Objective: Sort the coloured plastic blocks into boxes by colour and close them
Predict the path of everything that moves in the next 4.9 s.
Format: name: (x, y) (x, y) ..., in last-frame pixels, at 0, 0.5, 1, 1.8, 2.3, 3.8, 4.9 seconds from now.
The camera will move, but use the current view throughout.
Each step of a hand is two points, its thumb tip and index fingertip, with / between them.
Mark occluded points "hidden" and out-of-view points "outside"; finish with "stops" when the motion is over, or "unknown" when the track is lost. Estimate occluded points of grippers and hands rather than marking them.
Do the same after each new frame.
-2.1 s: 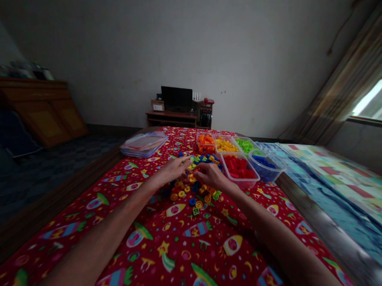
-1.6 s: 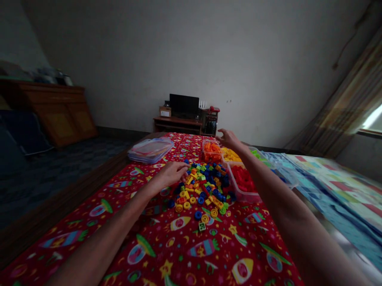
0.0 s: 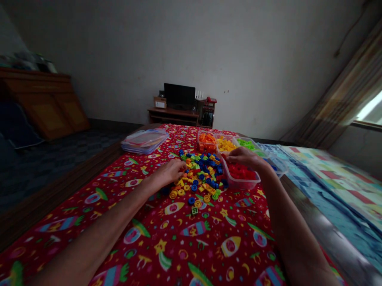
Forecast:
left hand: (182, 173)/(185, 172) (185, 176)/(187, 174) (187, 177)/(188, 175) (189, 170)/(185, 171) (197, 167)/(192, 163) (173, 164)/(177, 164) (185, 166)/(184, 161)
right hand: (228, 159)/(232, 166) (217, 158)/(216, 164) (197, 177)/(195, 176) (194, 175)/(193, 172) (189, 173)/(186, 167) (204, 150)/(202, 153) (195, 168)/(190, 162)

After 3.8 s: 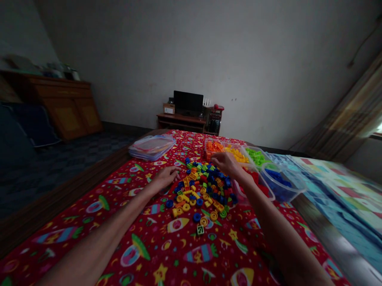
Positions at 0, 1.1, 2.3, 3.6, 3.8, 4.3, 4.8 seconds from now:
small bunch of yellow blocks: hidden hidden hidden hidden hidden (188, 178) (196, 182)
left hand: (179, 173)/(183, 173) (192, 177)/(191, 171) (191, 177)/(194, 177) (193, 183)/(192, 181) (193, 179)/(189, 179) (189, 179)/(189, 175) (197, 181)/(199, 178)
right hand: (213, 160)/(210, 163) (203, 180)/(197, 172) (238, 143)/(238, 141) (199, 194)/(198, 192) (200, 195)/(200, 197) (198, 192)/(196, 194) (199, 187)/(195, 182)

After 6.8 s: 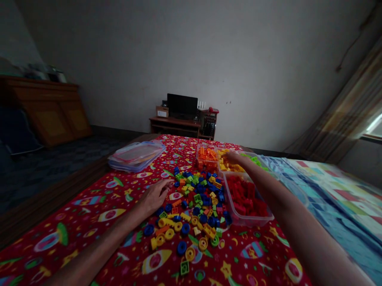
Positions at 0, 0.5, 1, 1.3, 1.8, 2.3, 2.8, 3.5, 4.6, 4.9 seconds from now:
pile of mixed coloured blocks: (191, 208) (191, 208) (191, 208) (191, 208) (192, 212) (197, 227) (200, 232) (206, 243) stops
blue plastic block: hidden hidden hidden hidden hidden hidden hidden hidden (209, 183) (273, 167)
left hand: (168, 190)/(174, 183) (169, 190)/(175, 185) (168, 190)/(175, 186) (168, 186)/(173, 179) (186, 171)/(189, 169) (185, 213)/(195, 196) (184, 246)/(185, 200) (186, 191)/(187, 191) (197, 186)/(197, 180) (192, 195)/(194, 192)

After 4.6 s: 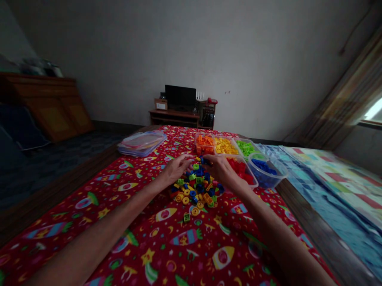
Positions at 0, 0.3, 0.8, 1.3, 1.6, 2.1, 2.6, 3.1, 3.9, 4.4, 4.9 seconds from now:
blue plastic block: (203, 160) (259, 147) hidden hidden hidden hidden hidden hidden hidden hidden hidden
blue plastic block: hidden hidden hidden (184, 168) (187, 166) (196, 168) (250, 144) hidden hidden hidden hidden
small bunch of yellow blocks: hidden hidden hidden hidden hidden hidden hidden hidden (179, 185) (184, 178) (191, 175)
left hand: (194, 162)/(194, 159) (190, 171)/(192, 170) (191, 171)/(191, 171) (187, 171)/(192, 167) (191, 171)/(192, 164) (200, 173)/(198, 164) (188, 171)/(191, 169) (181, 196)/(186, 191) (176, 188)/(182, 185) (181, 184)/(185, 178) (190, 177)/(193, 169)
right hand: (206, 165)/(203, 162) (258, 150)/(255, 149) (243, 150)/(240, 152) (205, 182)/(197, 179) (203, 179)/(202, 182) (196, 181)/(191, 170) (247, 148)/(247, 144) (252, 150)/(251, 147) (186, 208)/(184, 209) (190, 190)/(188, 186) (194, 182)/(191, 179)

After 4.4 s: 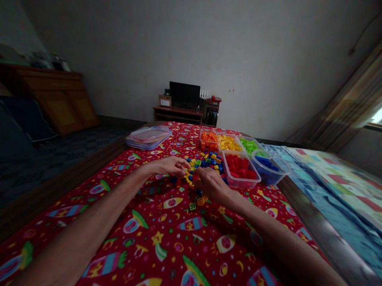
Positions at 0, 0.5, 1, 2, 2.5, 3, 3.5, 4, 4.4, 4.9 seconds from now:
small bunch of yellow blocks: (190, 171) (197, 168) (204, 165) hidden hidden hidden hidden hidden hidden hidden
handful of yellow blocks: hidden hidden hidden hidden hidden (205, 157) (203, 155) (196, 162) (198, 162) (198, 165)
left hand: (187, 176)/(191, 171) (197, 169)/(198, 162) (196, 159)/(196, 157) (189, 180)/(194, 182) (182, 182)/(186, 181) (198, 198)/(204, 196) (193, 188)/(195, 191) (199, 165)/(198, 168) (199, 163)/(200, 158) (200, 166)/(195, 152)
right hand: (196, 181)/(194, 178) (200, 174)/(197, 171) (207, 169)/(205, 167) (216, 153)/(216, 159) (193, 183)/(192, 183) (212, 159)/(209, 159) (210, 161)/(207, 161) (198, 165)/(195, 162) (196, 166)/(192, 163) (200, 165)/(194, 169)

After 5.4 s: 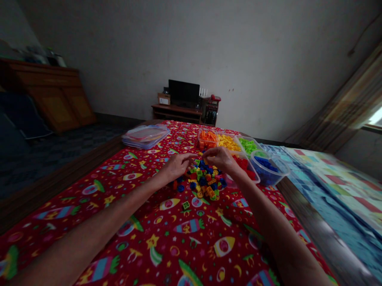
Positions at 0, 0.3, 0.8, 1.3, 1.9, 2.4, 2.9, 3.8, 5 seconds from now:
handful of yellow blocks: (204, 157) (220, 151) (232, 133) hidden hidden hidden hidden hidden hidden
green plastic block: hidden hidden hidden hidden hidden (207, 159) (195, 162) hidden hidden
left hand: (192, 163)/(200, 157) (207, 185)/(217, 184) (209, 194)/(213, 194) (206, 186)/(210, 184) (181, 164)/(189, 159) (182, 170)/(181, 167) (195, 161)/(192, 157) (173, 164)/(172, 160) (176, 169)/(176, 164)
right hand: (209, 159)/(201, 158) (224, 150)/(217, 150) (232, 131)/(229, 130) (226, 139)/(221, 140) (201, 167)/(193, 165) (206, 162)/(201, 160) (192, 167)/(189, 161) (251, 137)/(252, 136) (201, 166)/(200, 170)

